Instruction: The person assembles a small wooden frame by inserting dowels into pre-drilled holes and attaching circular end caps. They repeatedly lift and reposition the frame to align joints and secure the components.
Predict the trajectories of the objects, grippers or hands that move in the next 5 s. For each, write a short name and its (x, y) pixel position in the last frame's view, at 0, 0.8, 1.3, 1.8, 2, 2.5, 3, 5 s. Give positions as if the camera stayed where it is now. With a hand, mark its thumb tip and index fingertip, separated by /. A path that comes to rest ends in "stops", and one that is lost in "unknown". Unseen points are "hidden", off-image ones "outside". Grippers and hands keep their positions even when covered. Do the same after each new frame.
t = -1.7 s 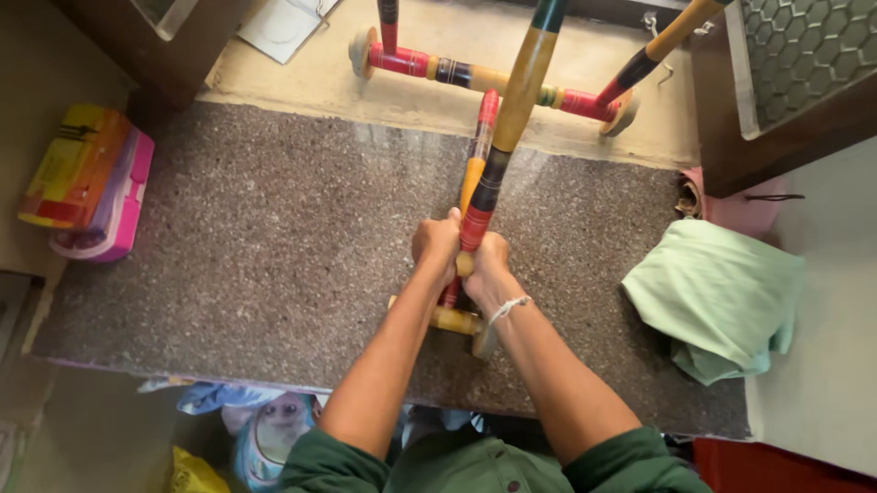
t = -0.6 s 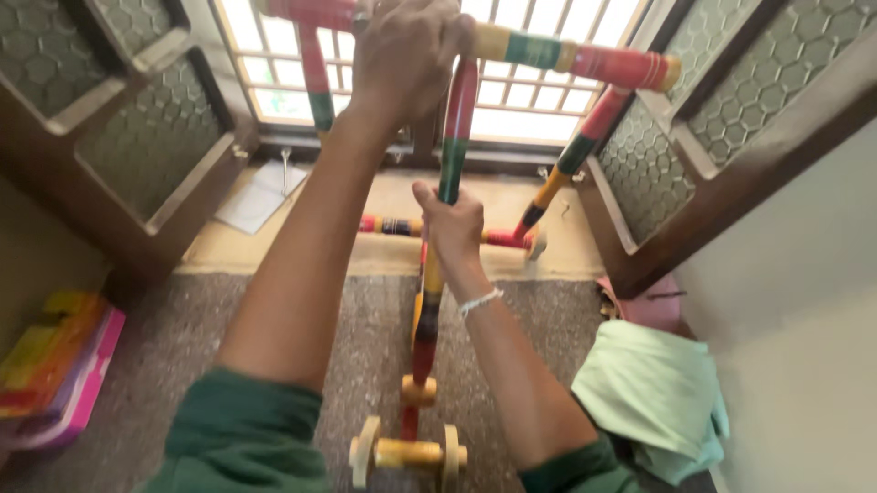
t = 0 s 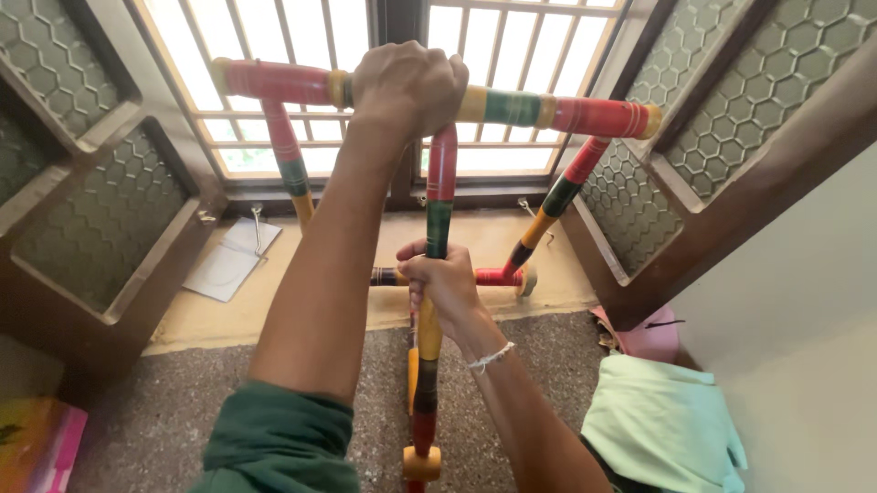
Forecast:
colorful wooden wheeled walker frame: (437, 240) (439, 242) (434, 250) (426, 248) (421, 275) (421, 265) (420, 240) (438, 300)
left hand: (442, 81)/(428, 100) (450, 74)/(428, 107) (411, 122)/(369, 105) (385, 53)/(350, 95) (393, 58)/(368, 71) (384, 71)/(378, 86) (381, 53)/(369, 71) unknown
right hand: (402, 265)/(401, 257) (405, 263)/(403, 257) (410, 276)/(417, 267) (392, 258)/(414, 249) (365, 191)/(396, 197) (378, 203)/(390, 192) (377, 205)/(407, 186) (397, 232)/(388, 220)

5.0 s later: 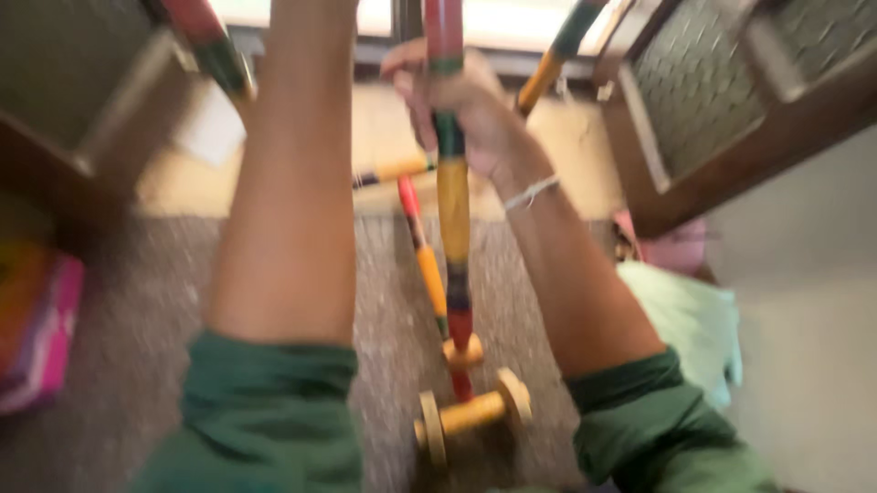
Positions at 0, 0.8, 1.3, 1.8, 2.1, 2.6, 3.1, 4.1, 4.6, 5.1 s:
colorful wooden wheeled walker frame: (452, 185) (456, 196) (446, 207) (455, 155) (455, 179) (458, 150) (434, 243) (462, 277) (464, 295) (465, 300)
right hand: (408, 90)/(397, 73) (400, 75)/(419, 75) (388, 53)/(426, 56) (407, 85)/(423, 72) (390, 45)/(438, 31) (404, 77)/(428, 60) (448, 186)/(466, 120) (469, 348)/(465, 314) (458, 353)/(464, 320) (463, 357)/(465, 325)

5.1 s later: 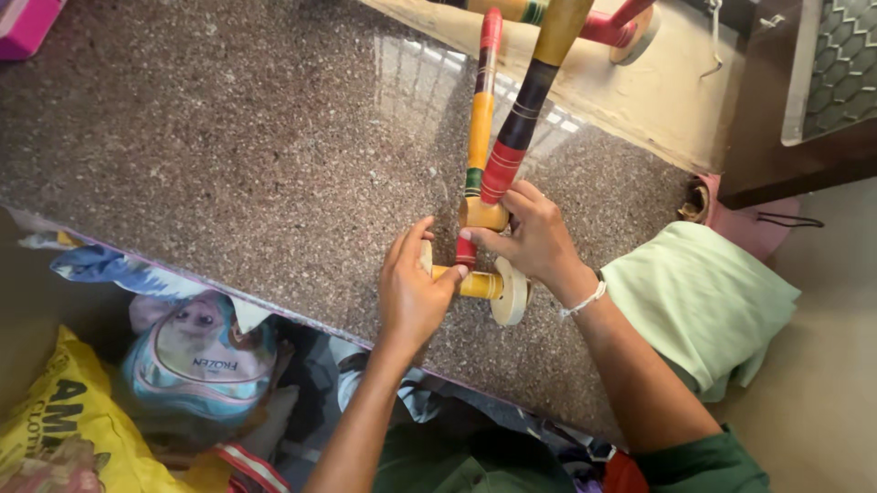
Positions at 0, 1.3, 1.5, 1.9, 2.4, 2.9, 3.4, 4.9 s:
colorful wooden wheeled walker frame: (507, 157) (505, 167) (504, 166) (499, 164) (505, 156) (488, 179) (481, 187) (489, 185)
left hand: (460, 270)/(428, 218) (437, 307)/(403, 250) (435, 305)/(407, 253) (415, 310)/(378, 261) (465, 315)/(462, 273) (445, 305)/(447, 267) (423, 286)/(380, 249) (422, 285)/(378, 255)
right hand: (469, 233)/(487, 202) (519, 323)/(518, 277) (517, 310)/(518, 276) (518, 312)/(519, 278) (510, 312)/(514, 281) (506, 315)/(507, 284) (499, 320)/(509, 286) (508, 333)/(521, 291)

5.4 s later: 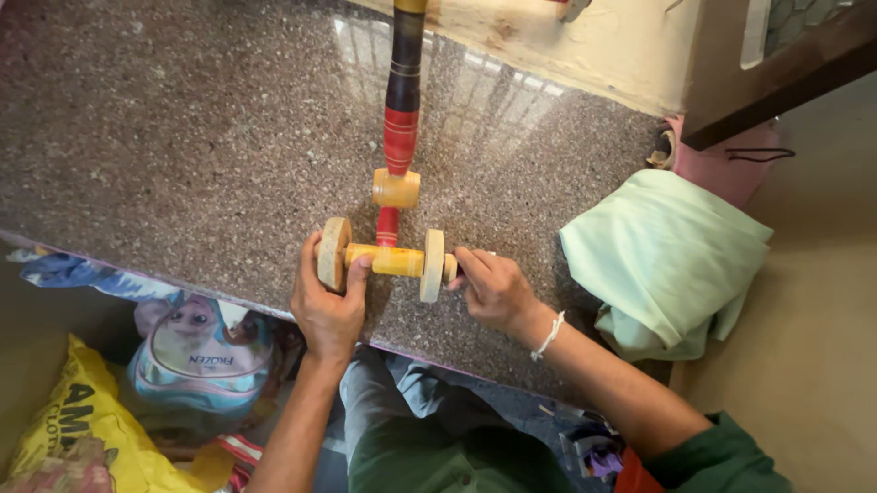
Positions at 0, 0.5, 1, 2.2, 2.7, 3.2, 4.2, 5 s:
colorful wooden wheeled walker frame: (399, 148) (398, 150) (400, 146) (389, 119) (368, 123) (370, 127) (369, 121) (374, 118)
left hand: (366, 257)/(315, 232) (362, 259)/(315, 235) (367, 258)/(318, 234) (349, 248)/(303, 225) (320, 224)/(270, 201) (322, 219)/(273, 201) stops
right hand: (469, 278)/(455, 249) (458, 288)/(455, 245) (460, 277)/(450, 246) (437, 275)/(438, 237) (405, 266)/(411, 229) (408, 253)/(409, 220) (424, 253)/(406, 222) (430, 254)/(414, 222)

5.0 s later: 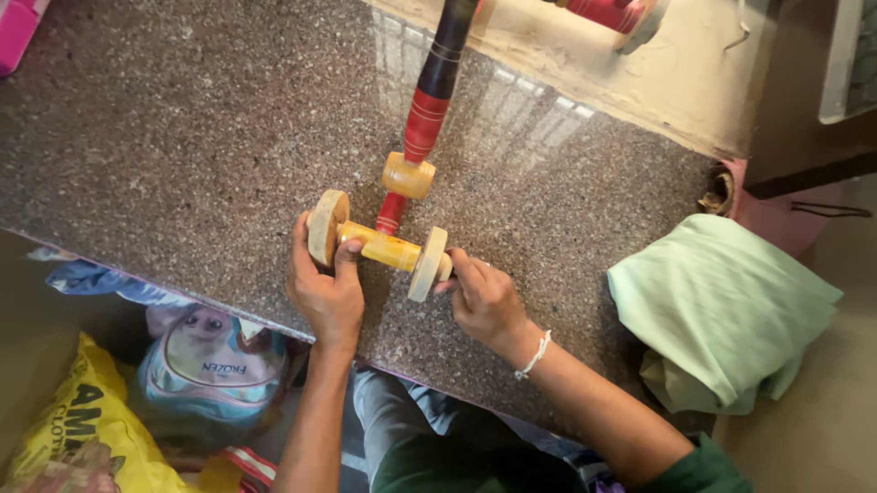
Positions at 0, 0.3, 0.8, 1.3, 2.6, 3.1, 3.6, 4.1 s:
colorful wooden wheeled walker frame: (421, 134) (418, 123) (420, 129) (418, 129) (418, 113) (412, 71) (416, 14) (392, 13)
left hand: (358, 236)/(305, 214) (352, 236)/(303, 213) (348, 242)/(285, 218) (430, 282)/(411, 234) (417, 298)/(414, 238) (410, 310)/(400, 234) (407, 305)/(387, 201) (414, 405)/(376, 248)
right hand: (463, 281)/(451, 248) (433, 306)/(463, 231) (427, 312)/(459, 222) (446, 285)/(454, 247) (427, 292)/(442, 255) (424, 295)/(435, 259) (430, 291)/(443, 253) (443, 375)/(470, 292)

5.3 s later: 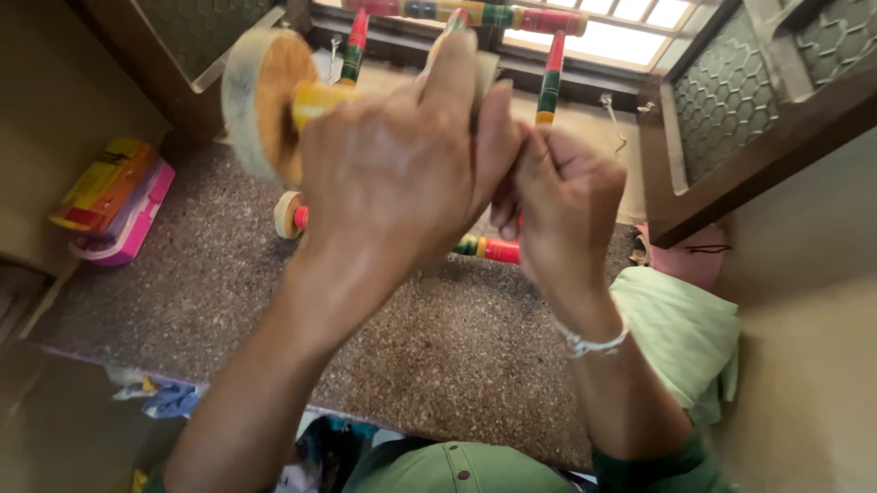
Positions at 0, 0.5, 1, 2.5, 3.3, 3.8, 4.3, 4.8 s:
colorful wooden wheeled walker frame: (445, 151) (407, 208) (397, 225) (433, 91) (425, 115) (417, 122) (406, 155) (403, 140)
left hand: (504, 93)/(460, 43) outside/(477, 45) outside/(488, 37) outside outside outside outside outside
right hand: (520, 136)/(494, 155) (546, 49)/(516, 107) (546, 33)/(518, 99) (490, 125)/(503, 41) (499, 110)/(519, 29) (502, 115)/(500, 38) (490, 108)/(519, 34) (501, 99)/(500, 30)

